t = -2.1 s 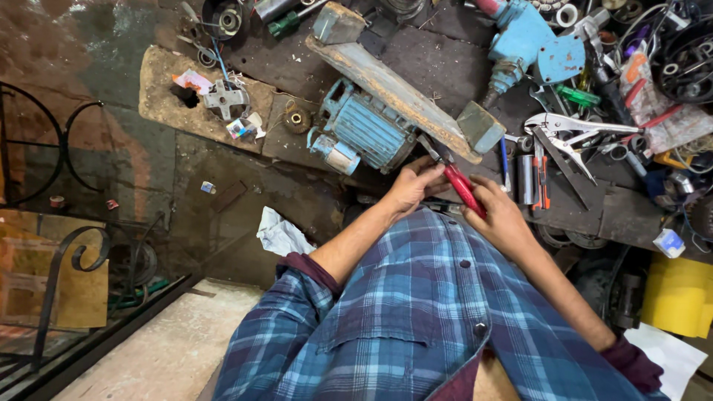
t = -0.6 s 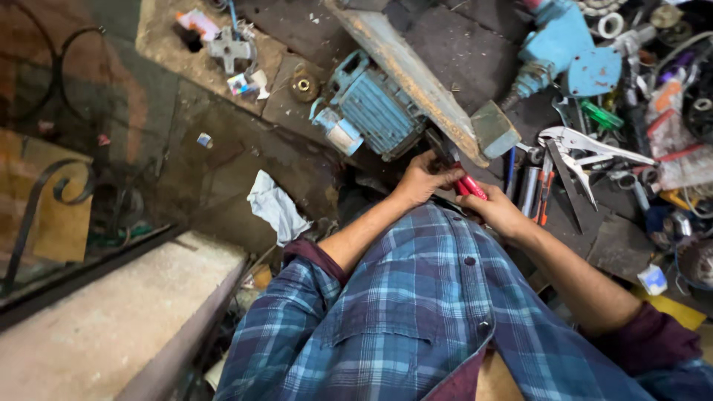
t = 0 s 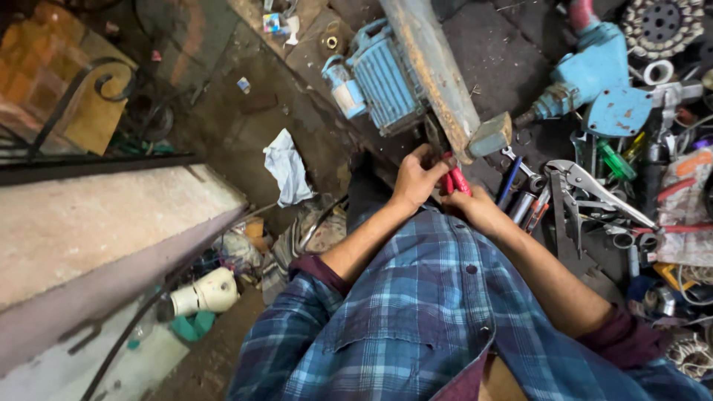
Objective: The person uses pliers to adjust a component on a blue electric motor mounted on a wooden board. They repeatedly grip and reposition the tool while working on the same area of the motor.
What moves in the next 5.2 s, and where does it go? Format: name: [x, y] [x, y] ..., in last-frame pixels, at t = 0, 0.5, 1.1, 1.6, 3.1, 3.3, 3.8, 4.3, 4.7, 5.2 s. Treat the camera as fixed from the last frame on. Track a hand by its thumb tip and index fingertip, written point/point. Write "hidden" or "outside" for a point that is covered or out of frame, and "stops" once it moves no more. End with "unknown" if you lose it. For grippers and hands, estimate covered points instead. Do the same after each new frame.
red-handled pliers: [450, 167] [453, 166] [456, 167] [452, 167] [460, 163] [461, 161] [461, 162] [463, 162] [463, 162] [456, 173]
left hand: [452, 162]/[439, 166] [456, 162]/[445, 166] [457, 161]/[450, 160] [454, 159]/[441, 162] [444, 139]/[468, 149] [470, 162]/[471, 160] [468, 173]/[467, 170] [468, 171]/[469, 169] [472, 172]/[468, 168] [456, 174]/[455, 176]
right hand: [444, 197]/[443, 196] [456, 199]/[452, 197] [456, 199]/[447, 198] [454, 190]/[445, 194] [461, 190]/[477, 168] [462, 188]/[461, 192] [462, 199]/[453, 199] [467, 190]/[464, 197] [466, 187]/[467, 197] [476, 181]/[459, 205]

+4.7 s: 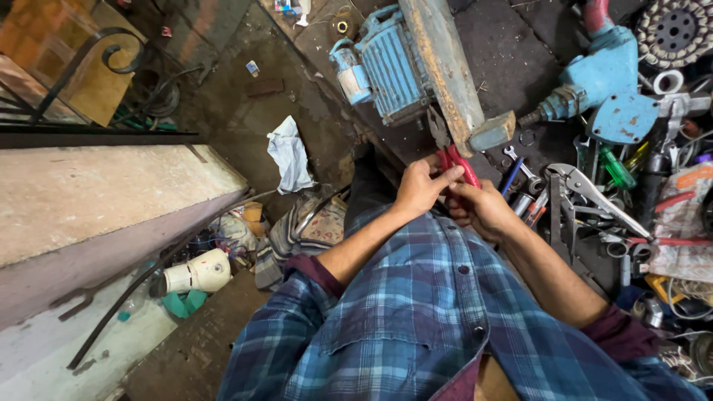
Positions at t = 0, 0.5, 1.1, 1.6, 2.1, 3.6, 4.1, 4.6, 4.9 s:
red-handled pliers: [452, 158] [447, 177] [467, 182] [485, 200] [454, 222] [582, 210] [594, 211] [664, 265] [684, 244]
left hand: [460, 168]/[458, 165] [444, 169]/[444, 172] [447, 168]/[442, 164] [401, 43]/[404, 28] [431, 45]/[435, 29] [415, 68]/[418, 65] [419, 70]/[423, 65] [410, 67]/[411, 64] [402, 63]/[400, 58]
right hand: [454, 184]/[454, 194] [465, 178]/[445, 201] [471, 206]/[464, 214] [477, 243]/[475, 245] [446, 271]/[451, 265] [519, 253]/[553, 246] [498, 243]/[531, 240] [556, 276]/[590, 285] [519, 237]/[538, 231]

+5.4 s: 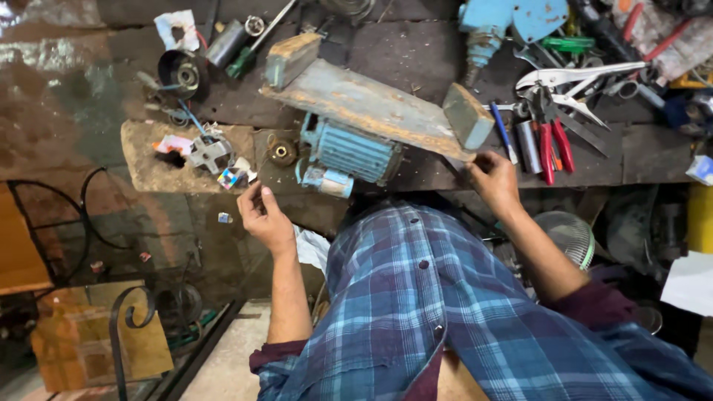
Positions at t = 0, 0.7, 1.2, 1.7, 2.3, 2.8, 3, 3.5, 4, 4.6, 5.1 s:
left hand: [265, 188]/[260, 183] [274, 197]/[272, 193] [282, 197]/[281, 193] [287, 195]/[286, 193] [287, 196]/[287, 193] [290, 196]/[289, 194] [288, 198]/[287, 195] [291, 195]/[289, 192] [292, 207]/[291, 204] [304, 203]/[301, 203] [308, 203]/[305, 205]
right hand: [467, 166]/[470, 159] [447, 141]/[449, 140] [444, 139]/[446, 138] [435, 141]/[440, 136] [430, 144]/[434, 140] [428, 145]/[434, 139] [431, 141]/[437, 138] [429, 145]/[434, 141] [434, 141]/[439, 137] [427, 141]/[432, 133] [427, 142]/[431, 137]

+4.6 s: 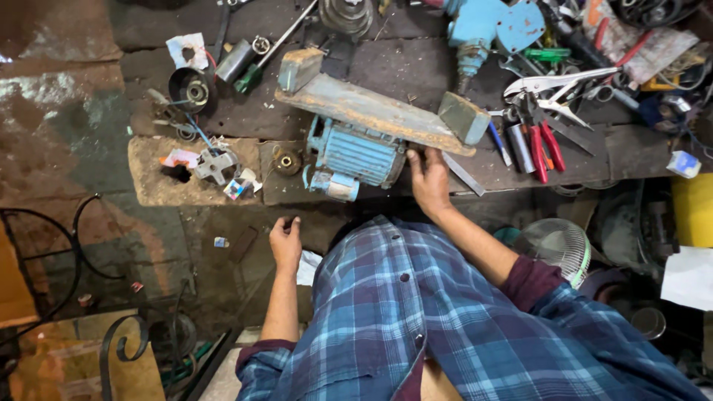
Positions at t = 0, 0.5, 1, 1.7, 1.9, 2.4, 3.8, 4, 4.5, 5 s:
red-handled pliers: [539, 135] [539, 135] [539, 135] [469, 160] [476, 152] [497, 146] [367, 204] stops
left hand: [297, 217]/[294, 218] [301, 218]/[299, 220] [312, 231]/[308, 227] [398, 220]/[395, 214] [400, 218]/[394, 211] [386, 210]/[381, 204] [372, 184]/[379, 171] [370, 184]/[376, 170] [373, 184]/[380, 172] [371, 181]/[385, 173]
right hand: [411, 151]/[416, 144] [412, 153]/[415, 148] [498, 168]/[525, 156] [458, 185]/[478, 157] [475, 171]/[493, 152] [512, 153]/[525, 159] [393, 210]/[399, 194] stops

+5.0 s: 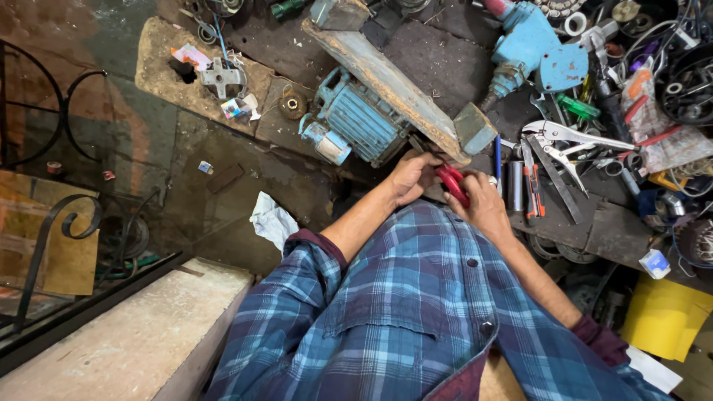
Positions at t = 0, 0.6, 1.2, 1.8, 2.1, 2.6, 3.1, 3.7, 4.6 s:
left hand: [437, 159]/[453, 157] [445, 159]/[447, 159] [444, 156]/[449, 163] [445, 160]/[448, 166] [447, 160]/[450, 166] [448, 162]/[444, 174] [444, 164]/[441, 175] [432, 161]/[443, 157] [439, 161]/[443, 169]
right hand: [446, 196]/[465, 184] [477, 173]/[453, 183] [482, 161]/[453, 170] [442, 208]/[469, 161] [453, 204]/[471, 166] [455, 196]/[462, 172] [472, 174]/[452, 195] [449, 195]/[453, 163] [476, 165]/[457, 185]

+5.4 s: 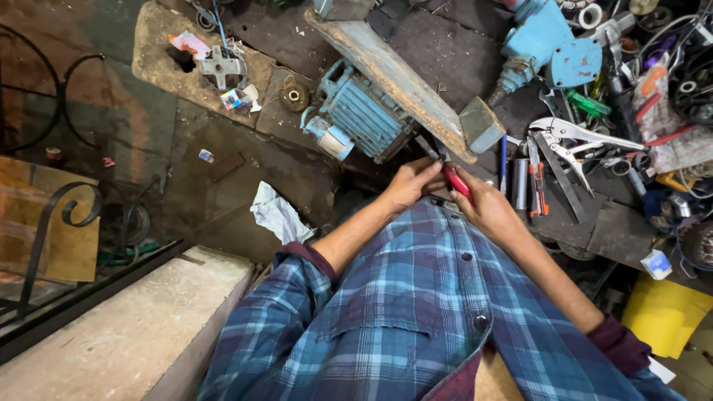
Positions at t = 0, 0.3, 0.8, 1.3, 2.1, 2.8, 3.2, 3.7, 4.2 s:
right hand: [452, 194]/[455, 165] [451, 192]/[461, 161] [449, 192]/[462, 160] [447, 192]/[461, 160] [456, 187]/[455, 183] [461, 180]/[450, 180] [448, 188]/[455, 159] [464, 169]/[455, 178] [453, 178]/[442, 176]

